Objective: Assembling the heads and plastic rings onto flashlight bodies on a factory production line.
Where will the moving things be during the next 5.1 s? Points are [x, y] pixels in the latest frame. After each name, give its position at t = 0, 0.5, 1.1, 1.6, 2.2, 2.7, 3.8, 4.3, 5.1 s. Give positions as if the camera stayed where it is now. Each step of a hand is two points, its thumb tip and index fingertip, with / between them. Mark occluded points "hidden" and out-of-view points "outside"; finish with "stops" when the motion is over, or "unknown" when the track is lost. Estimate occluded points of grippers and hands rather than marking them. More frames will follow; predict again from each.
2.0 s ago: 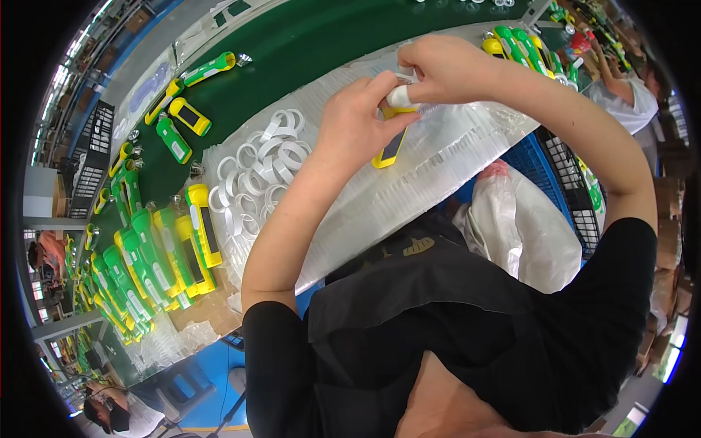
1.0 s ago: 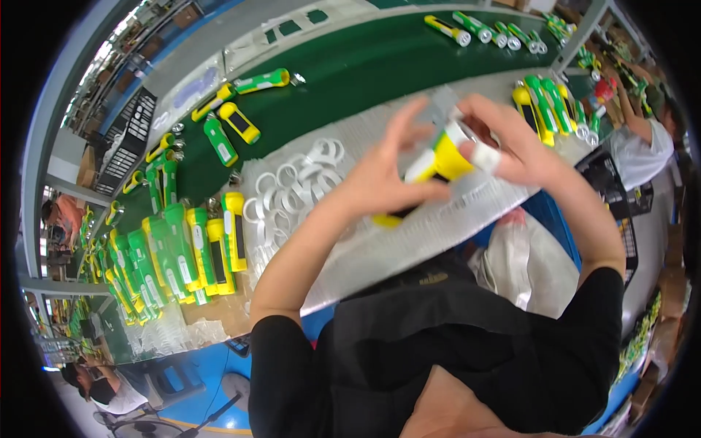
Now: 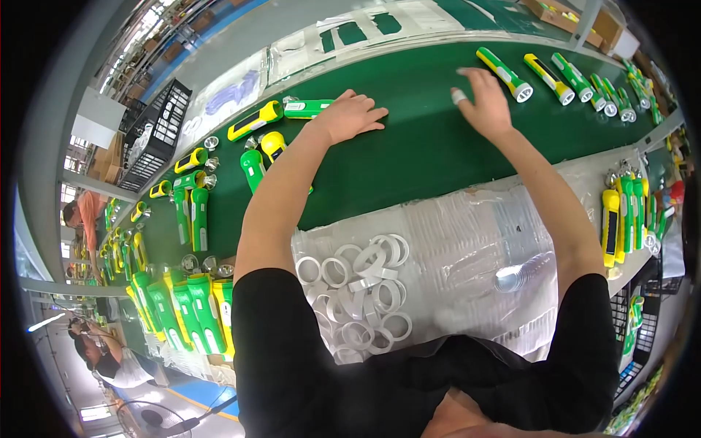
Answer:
green and yellow flashlight: [315, 108] [429, 134] [485, 412] [510, 406] [462, 434] [446, 404] [477, 384] [476, 413] [468, 381]
white plastic ring: hidden hidden hidden hidden hidden [359, 313] [464, 405] [487, 406] [510, 344]
left hand: [377, 127]/[386, 112] [424, 93]/[437, 69] [490, 392]/[517, 346] [500, 287]/[504, 254] [461, 384]/[485, 362] [368, 259]/[364, 233] [461, 339]/[463, 314] [472, 357]/[491, 333] [499, 335]/[506, 319]
right hand: [458, 91]/[463, 72] [398, 142]/[404, 106] [488, 365]/[485, 325] [526, 354]/[510, 328] [467, 383]/[453, 348] [464, 351]/[447, 298] [468, 327]/[469, 287] [490, 354]/[514, 306] [506, 315]/[535, 286]

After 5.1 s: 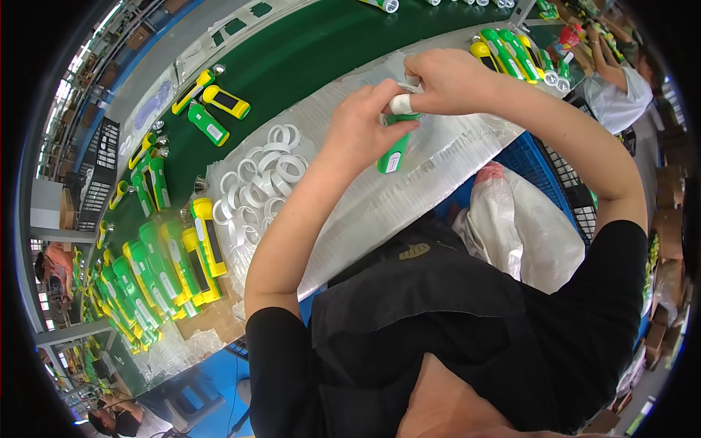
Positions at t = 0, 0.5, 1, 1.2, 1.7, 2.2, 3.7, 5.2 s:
green and yellow flashlight: [395, 140] [386, 153] [379, 156] [379, 160] [375, 144] [298, 73] outside outside
green and yellow flashlight: [226, 102] [226, 102] [226, 102] [226, 102] [226, 102] [226, 102] [379, 226] [357, 219]
white plastic ring: [406, 96] [393, 111] [381, 120] [383, 121] [384, 117] [320, 55] [362, 5] [362, 5]
left hand: [413, 125]/[403, 100] [406, 132]/[395, 106] [398, 133]/[390, 107] [400, 134]/[394, 108] [403, 154]/[382, 94] [314, 92]/[298, 69] [362, 191]/[371, 171] [336, 189]/[351, 166]
right hand: [405, 104]/[417, 80] [393, 114]/[404, 85] [385, 125]/[393, 94] [390, 121]/[399, 93] [396, 129]/[393, 93] [331, 50]/[333, 46] [357, 197]/[347, 184] [337, 187]/[326, 186]

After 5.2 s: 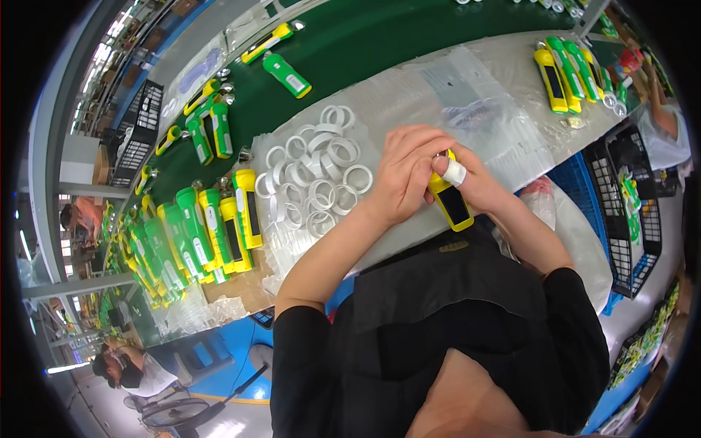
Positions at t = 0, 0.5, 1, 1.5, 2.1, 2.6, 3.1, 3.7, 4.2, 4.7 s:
green and yellow flashlight: [450, 195] [413, 129] [408, 134] [420, 136] [421, 144] [410, 143] [405, 149] [399, 155] [384, 152] [372, 188]
white plastic ring: hidden [337, 121] [379, 98] [420, 99] [435, 105] [428, 106] [427, 101] [411, 101] [390, 99] [346, 131]
left hand: [429, 161]/[446, 142] [346, 119]/[322, 102] [396, 126]/[387, 103] [422, 142]/[419, 102] [446, 137]/[436, 105] [438, 135]/[428, 105] [442, 130]/[429, 106] [427, 123]/[415, 100] [410, 127]/[389, 103] [360, 119]/[352, 112]
right hand: [432, 159]/[415, 157] [401, 103]/[390, 91] [390, 114]/[379, 95] [433, 119]/[427, 82] [464, 108]/[441, 93] [449, 113]/[434, 87] [433, 126]/[427, 86] [399, 110]/[415, 79] [381, 116]/[393, 79] [371, 182]/[373, 182]

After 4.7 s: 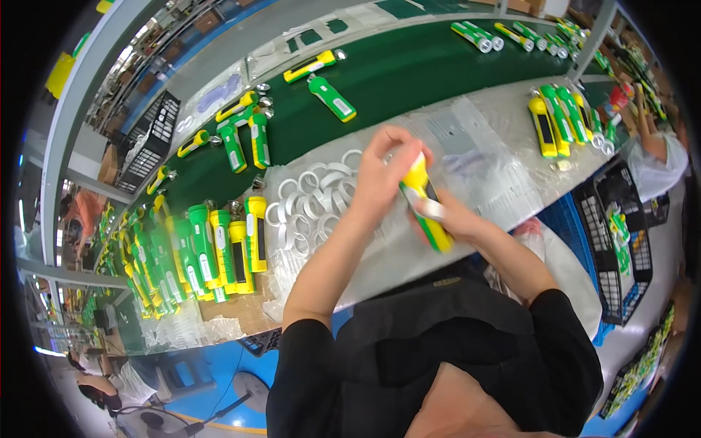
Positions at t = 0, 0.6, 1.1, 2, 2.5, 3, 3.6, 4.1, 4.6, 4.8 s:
green and yellow flashlight: [424, 204] [414, 180] [436, 242] [416, 230] [417, 258] [406, 295] [394, 218] [397, 278] [382, 191] [405, 214]
white plastic ring: [407, 157] [392, 131] [421, 198] [402, 187] [401, 237] [387, 280] [379, 203] [373, 260] [366, 175] [390, 166]
left hand: [422, 149]/[412, 143] [387, 120]/[409, 124] [439, 220]/[453, 214] [407, 189]/[401, 140] [432, 236]/[441, 189] [384, 320]/[418, 302] [389, 190]/[398, 175] [388, 247]/[407, 231] [344, 169]/[366, 145] [382, 188]/[374, 144]
right hand: [417, 202]/[411, 205] [437, 178]/[405, 211] [467, 255]/[421, 272] [426, 222]/[396, 218] [398, 274]/[392, 245] [398, 321]/[390, 312] [382, 242]/[380, 213] [379, 299]/[375, 273] [375, 220]/[390, 202] [397, 223]/[385, 208]

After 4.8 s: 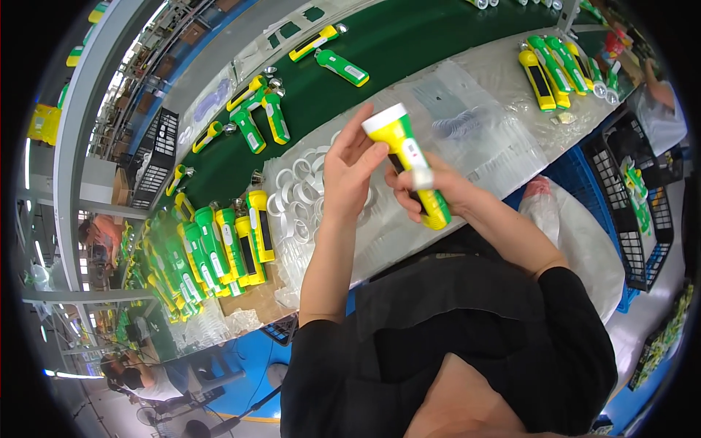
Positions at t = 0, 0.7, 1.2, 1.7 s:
green and yellow flashlight: [409, 164] [400, 43] [404, 22] [404, 22]
green and yellow flashlight: [343, 68] [343, 68] [343, 68] [329, 78]
green and yellow flashlight: [313, 43] [313, 43] [317, 47] [242, 113]
white plastic ring: [384, 118] [396, 52] [397, 30] [397, 30]
left hand: [382, 142]/[369, 105] [352, 78]/[340, 70] [312, 59]/[307, 49] [256, 119]/[241, 129]
right hand: [402, 174]/[390, 166] [415, 51]/[393, 36] [351, 59]/[348, 40] [312, 81]/[319, 80]

